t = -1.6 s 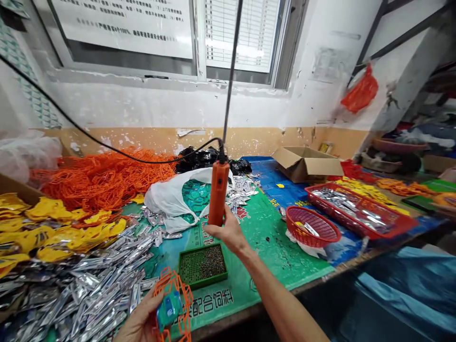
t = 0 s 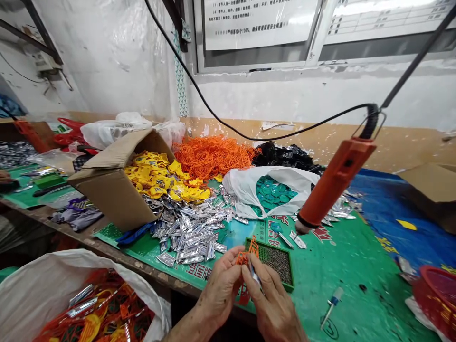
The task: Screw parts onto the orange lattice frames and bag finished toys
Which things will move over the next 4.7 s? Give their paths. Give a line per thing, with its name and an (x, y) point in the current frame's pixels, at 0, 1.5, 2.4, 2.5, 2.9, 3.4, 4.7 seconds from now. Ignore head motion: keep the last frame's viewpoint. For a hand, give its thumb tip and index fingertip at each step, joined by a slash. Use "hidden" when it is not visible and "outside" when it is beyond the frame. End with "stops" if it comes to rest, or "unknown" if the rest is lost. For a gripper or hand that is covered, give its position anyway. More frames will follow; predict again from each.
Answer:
orange lattice frame with teal piece: (246, 266) (257, 265) (256, 276) (257, 276) (258, 280) (256, 280) (271, 276)
silver plastic side panel: (254, 274) (252, 289) (271, 297) (272, 298) (266, 304) hidden (257, 292)
left hand: (251, 264)/(248, 250) (249, 290)/(269, 286) (247, 298)/(276, 300) (247, 301)/(278, 304) (252, 304)/(272, 311) (252, 305)/(269, 313) (248, 287)/(255, 288)
right hand: (263, 292)/(242, 269) (259, 289)/(253, 285) (271, 303)/(265, 304) (271, 305)/(270, 306) (272, 316)/(266, 309) (270, 311)/(264, 305) (281, 304)/(277, 296)

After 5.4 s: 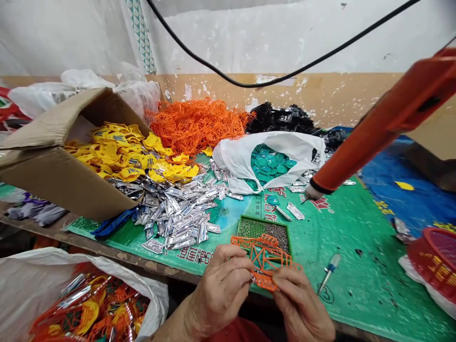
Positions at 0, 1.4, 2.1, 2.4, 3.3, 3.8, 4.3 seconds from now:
orange electric screwdriver: (381, 125) (381, 125) (381, 125) (374, 155) (291, 184) (292, 185) (289, 185)
orange lattice frame with teal piece: (264, 258) (251, 267) (233, 277) (234, 278) (233, 295) (231, 288) (230, 286)
silver plastic side panel: (253, 279) (250, 289) (236, 263) (238, 263) (239, 274) (236, 270) (234, 269)
left hand: (245, 275)/(258, 285) (240, 288)/(244, 302) (242, 266)/(236, 281) (243, 264)/(227, 282) (243, 282)/(234, 295) (241, 276)/(237, 291) (241, 275)/(241, 288)
right hand: (276, 287)/(272, 286) (256, 289)/(258, 296) unknown

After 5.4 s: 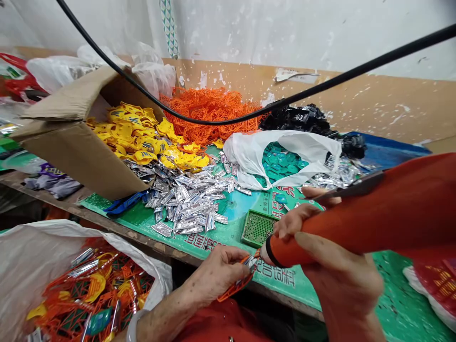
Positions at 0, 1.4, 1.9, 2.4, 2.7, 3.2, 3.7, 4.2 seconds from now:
orange electric screwdriver: (370, 217) (373, 222) (388, 205) (317, 183) (315, 183) (312, 184) (316, 184) (343, 189)
orange lattice frame with teal piece: (240, 280) (239, 283) (233, 273) (220, 257) (230, 255) (234, 253) (236, 252) (238, 253)
silver plastic side panel: (251, 262) (250, 264) (241, 255) (223, 240) (232, 241) (230, 242) (231, 244) (234, 242)
left hand: (256, 272)/(257, 276) (255, 273)/(257, 278) (247, 263)/(252, 266) (228, 240)/(229, 238) (237, 242)/(239, 242) (237, 239)/(236, 245) stops
right hand: (295, 227)/(310, 195) (286, 235)/(291, 212) (312, 214)/(328, 183) (280, 188)/(290, 181) (278, 189)/(290, 180) (276, 189)/(282, 189) (280, 189)/(286, 186) (293, 209)/(302, 177)

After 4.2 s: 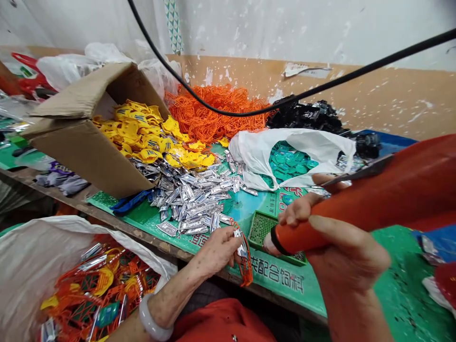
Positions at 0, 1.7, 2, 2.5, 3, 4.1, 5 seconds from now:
orange lattice frame with teal piece: (244, 256) (246, 264) (247, 265) (241, 252) (250, 236) (229, 224) (245, 247)
silver plastic side panel: (240, 244) (242, 243) (242, 245) (238, 249) (242, 246) (218, 231) hidden
silver plastic side panel: hidden hidden hidden hidden hidden (254, 216) (255, 232)
left hand: (243, 240)/(243, 248) (249, 240)/(246, 250) (245, 243)/(242, 248) (246, 241)/(243, 255) (244, 249)/(246, 233) (225, 231)/(230, 219) (241, 244)/(245, 242)
right hand: (309, 215)/(319, 181) (254, 223)/(260, 198) (250, 228)/(259, 201) (319, 207)/(336, 176) (355, 187)/(391, 182) (265, 217)/(258, 217) (257, 246)/(256, 232)

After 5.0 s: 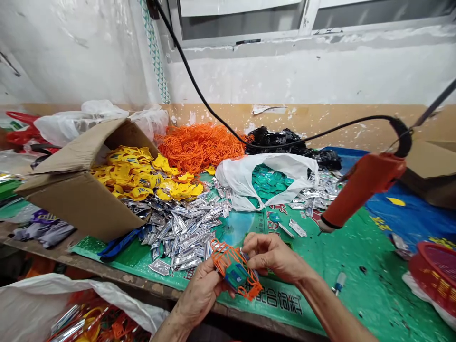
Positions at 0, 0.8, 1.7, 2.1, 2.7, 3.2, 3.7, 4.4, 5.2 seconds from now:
orange lattice frame with teal piece: (237, 272) (228, 265) (228, 265) (233, 251) (241, 260) (243, 263) (241, 265) (246, 258) (244, 261)
silver plastic side panel: hidden hidden hidden hidden (240, 241) (240, 243) (238, 244) (251, 239) (246, 242)
silver plastic side panel: (244, 255) (233, 249) (232, 258) (237, 263) (248, 283) (249, 291) hidden hidden hidden
left hand: (233, 269)/(237, 267) (228, 261)/(232, 253) (226, 255)/(229, 270) (233, 265)/(240, 263) (234, 286)/(243, 281) (236, 289)/(245, 286) (231, 284)/(243, 292) (229, 281)/(238, 276) (229, 281)/(241, 276)
right hand: (247, 268)/(246, 255) (231, 255)/(235, 247) (228, 267)/(228, 258) (245, 268)/(243, 268) (256, 284)/(250, 282) (254, 291)/(249, 288) (253, 288)/(245, 282) (263, 282)/(253, 278) (258, 283)/(251, 280)

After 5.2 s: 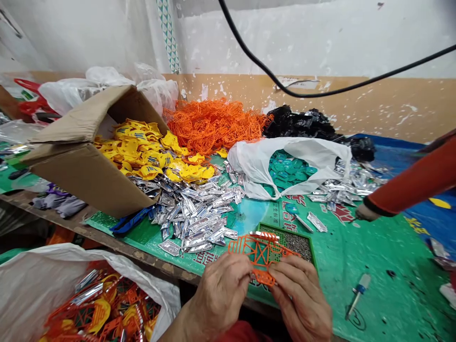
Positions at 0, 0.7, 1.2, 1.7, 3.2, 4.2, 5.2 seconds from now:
orange electric screwdriver: (415, 181) (415, 181) (399, 166) (389, 156) (334, 205) (334, 208) (399, 206)
orange lattice frame with teal piece: (261, 256) (242, 291) (246, 287) hidden hidden (266, 298) (267, 294)
silver plastic side panel: hidden (249, 294) (246, 279) hidden hidden (267, 287) (273, 282)
left hand: (244, 275)/(259, 273) (249, 308)/(236, 319) (248, 288)/(242, 298) unknown
right hand: (276, 280)/(269, 277) (247, 296)/(245, 295) unknown

